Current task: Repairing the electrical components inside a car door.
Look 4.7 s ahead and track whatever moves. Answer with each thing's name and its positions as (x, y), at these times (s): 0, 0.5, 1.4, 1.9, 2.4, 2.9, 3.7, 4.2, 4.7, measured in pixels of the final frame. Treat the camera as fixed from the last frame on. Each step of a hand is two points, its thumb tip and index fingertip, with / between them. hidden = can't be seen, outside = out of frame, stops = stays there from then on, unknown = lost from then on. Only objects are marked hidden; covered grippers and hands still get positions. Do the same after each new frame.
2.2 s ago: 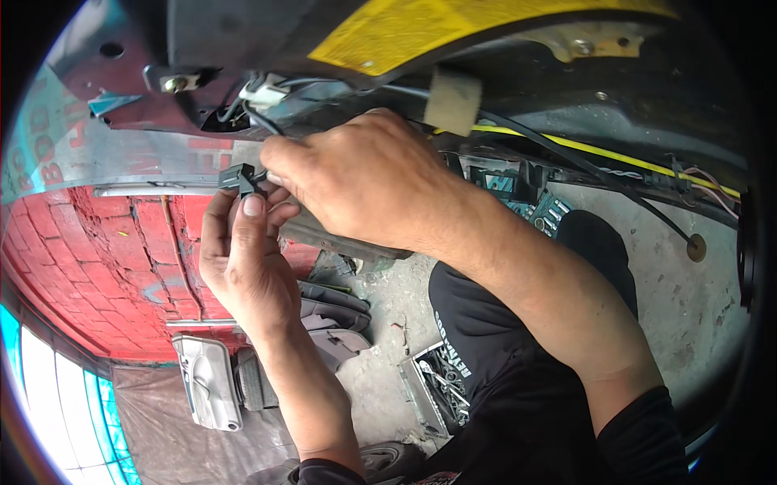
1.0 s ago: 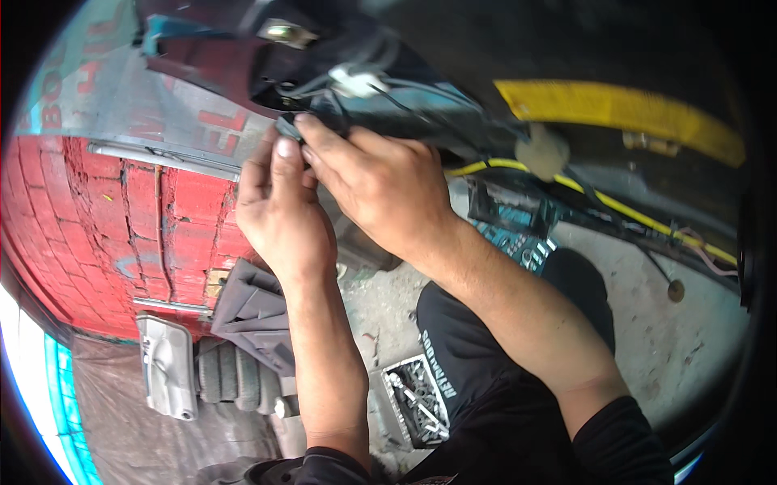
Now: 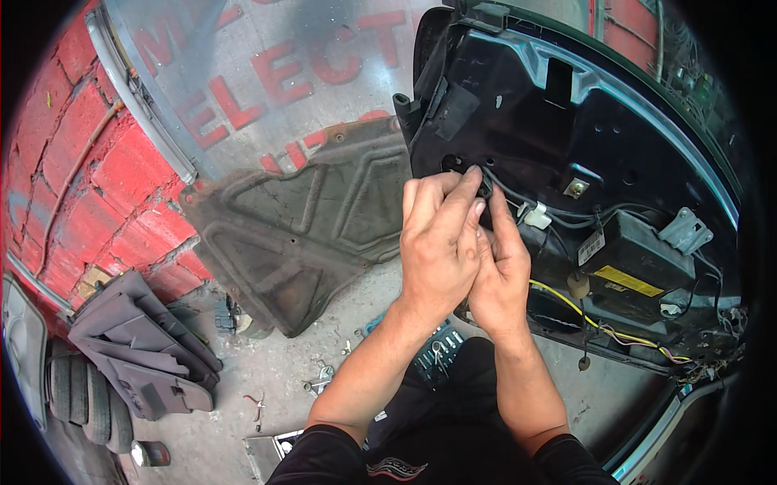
black plastic switch connector with cable: (482, 186) (482, 227) (460, 261) (462, 269) (476, 281) (467, 212) (485, 178) stops
left hand: (477, 200)/(477, 173) (434, 245)/(455, 214) (439, 190)/(445, 174) (441, 166)/(484, 94) (450, 159)/(544, 69) (421, 168)/(377, 70) (435, 169)/(417, 126) (435, 169)/(421, 127) (437, 170)/(423, 127)
right hand: (478, 224)/(490, 183) (484, 244)/(495, 224) (470, 269)/(472, 250) (475, 279)/(478, 256) (492, 287)/(488, 265) (466, 242)/(478, 227) (483, 190)/(470, 190) (483, 189)/(474, 185) (483, 198)/(483, 184)

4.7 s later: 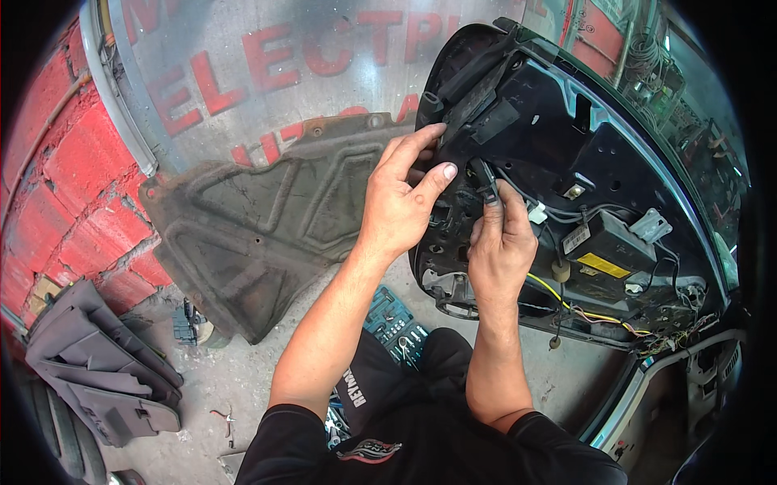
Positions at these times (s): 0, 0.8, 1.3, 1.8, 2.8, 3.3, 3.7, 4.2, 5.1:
left hand: (452, 170)/(439, 128) (454, 170)/(443, 129) (456, 171)/(442, 130) (453, 171)/(441, 131) (437, 144)/(404, 85) (439, 104)/(424, 91) (434, 103)/(422, 91) (439, 109)/(418, 92) (441, 144)/(421, 99)
right hand: (489, 197)/(486, 184) (494, 184)/(484, 176) (495, 188)/(490, 174) (492, 185)/(485, 170) (494, 169)/(475, 163) (493, 165)/(466, 169) (506, 167)/(457, 182) (460, 172)/(452, 197) (450, 176)/(447, 194)

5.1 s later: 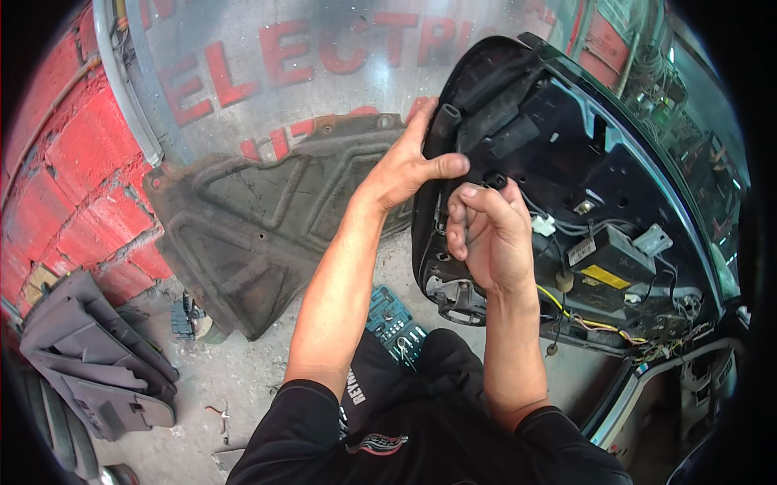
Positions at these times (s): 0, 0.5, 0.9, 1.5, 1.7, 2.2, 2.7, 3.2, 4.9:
left hand: (460, 152)/(437, 104) (468, 141)/(432, 96) (462, 141)/(434, 95) (460, 142)/(436, 102) (460, 143)/(437, 103) (446, 143)/(428, 110) (443, 141)/(432, 113) (431, 150)/(407, 120) (492, 197)/(490, 196)
right hand: (470, 186)/(465, 203) (466, 184)/(468, 212) (469, 180)/(466, 205) (497, 186)/(487, 177) (495, 185)/(480, 186) (494, 199)/(488, 182) (489, 197)/(482, 182) (490, 211)/(488, 199) (570, 189)/(574, 168)

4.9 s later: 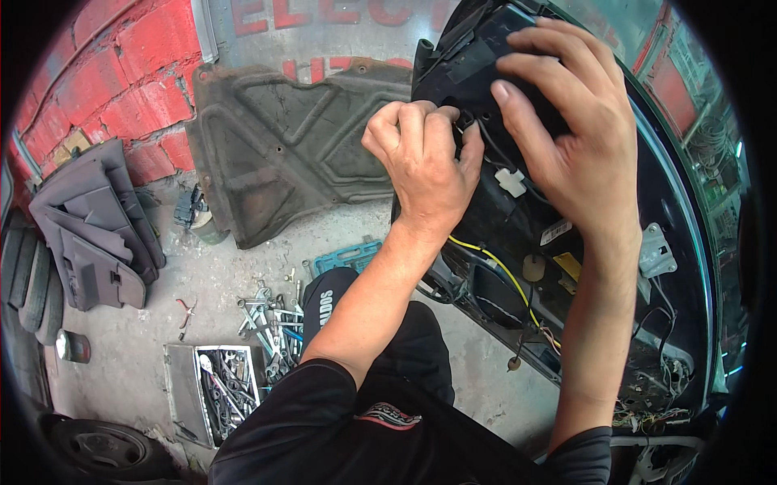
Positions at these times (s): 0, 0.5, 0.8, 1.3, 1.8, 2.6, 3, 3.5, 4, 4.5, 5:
black plastic switch connector with cable: (463, 120) (439, 141) (441, 156) (445, 162) (447, 158) (465, 136) (466, 163) (510, 184) (500, 180) (500, 186) (471, 181)
left hand: (468, 131)/(457, 118) (443, 172)/(419, 158) (424, 179)/(418, 169) (422, 178)/(425, 175) (425, 178)/(424, 167) (462, 162)/(466, 157) (458, 195)/(461, 189) (478, 210)/(487, 208) (472, 201)/(482, 195) (475, 207)/(483, 190) (483, 200)/(469, 171)
right hand: (514, 92)/(511, 63) (484, 212)/(499, 177) (458, 191)/(463, 163) (464, 186)/(473, 176) (463, 189)/(470, 175) (483, 186)/(486, 165) (484, 171)/(499, 146) (495, 194)/(489, 156) (486, 190)/(486, 152) (489, 196)/(488, 157) (482, 215)/(491, 161)

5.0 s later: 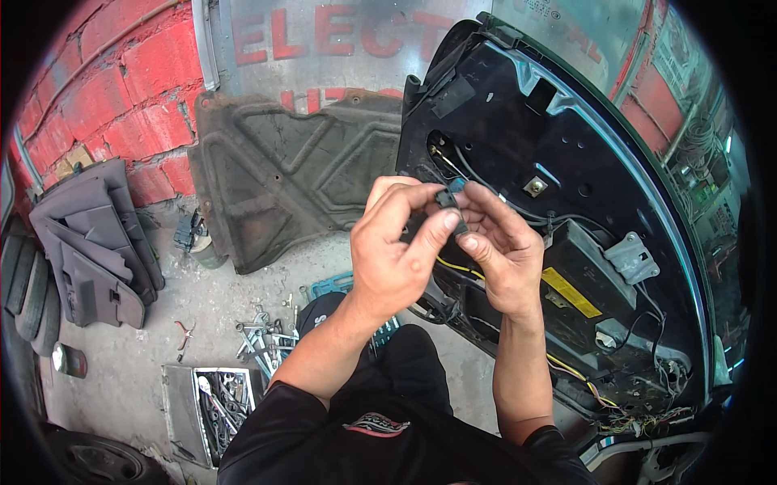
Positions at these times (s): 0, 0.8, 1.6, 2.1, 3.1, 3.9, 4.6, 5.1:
black plastic switch connector with cable: (449, 206) (456, 198) (440, 208) (429, 205) (436, 210) (449, 218) (453, 212) (441, 206)
left hand: (460, 223)/(446, 198) (468, 215)/(451, 198) (448, 214)/(438, 188) (415, 193)/(418, 182) (442, 223)/(436, 196) (451, 242)/(451, 206) (444, 233)/(452, 199) (417, 207)/(428, 183)
right hand: (461, 237)/(467, 187) (489, 200)/(475, 181) (473, 196)/(472, 182) (446, 217)/(467, 183) (456, 218)/(462, 215) (463, 225)/(466, 219) (462, 226)/(471, 217) (451, 226)/(465, 192)

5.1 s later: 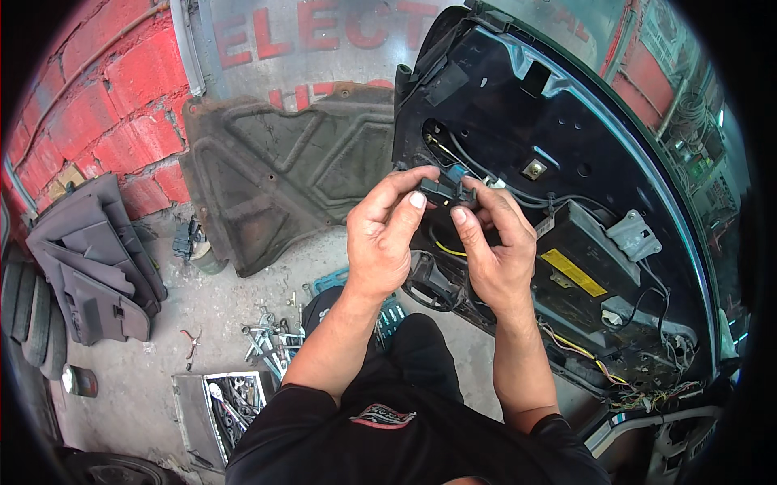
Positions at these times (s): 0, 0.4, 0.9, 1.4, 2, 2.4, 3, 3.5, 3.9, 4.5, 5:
black plastic switch connector with cable: (443, 194) (441, 192) (445, 190) (444, 189) (443, 167) (433, 153) (426, 182) (444, 211) (463, 227) (488, 240) (473, 240)
left hand: (419, 196)/(428, 172) (414, 188)/(430, 174) (417, 186)/(432, 170) (424, 198)/(425, 167) (443, 185)/(422, 149) (433, 167)/(410, 139) (409, 188)/(406, 155) (397, 154)/(428, 123) (408, 153)/(414, 133) (430, 131)/(490, 88) (439, 200)/(449, 145)
right hand: (454, 213)/(466, 178) (458, 208)/(465, 174) (457, 206)/(473, 174) (455, 212)/(463, 194) (451, 197)/(465, 170) (449, 182)/(462, 154) (446, 207)/(453, 198) (457, 227)/(473, 220) (462, 244)/(485, 233) (485, 239)/(494, 228) (467, 243)/(478, 235)

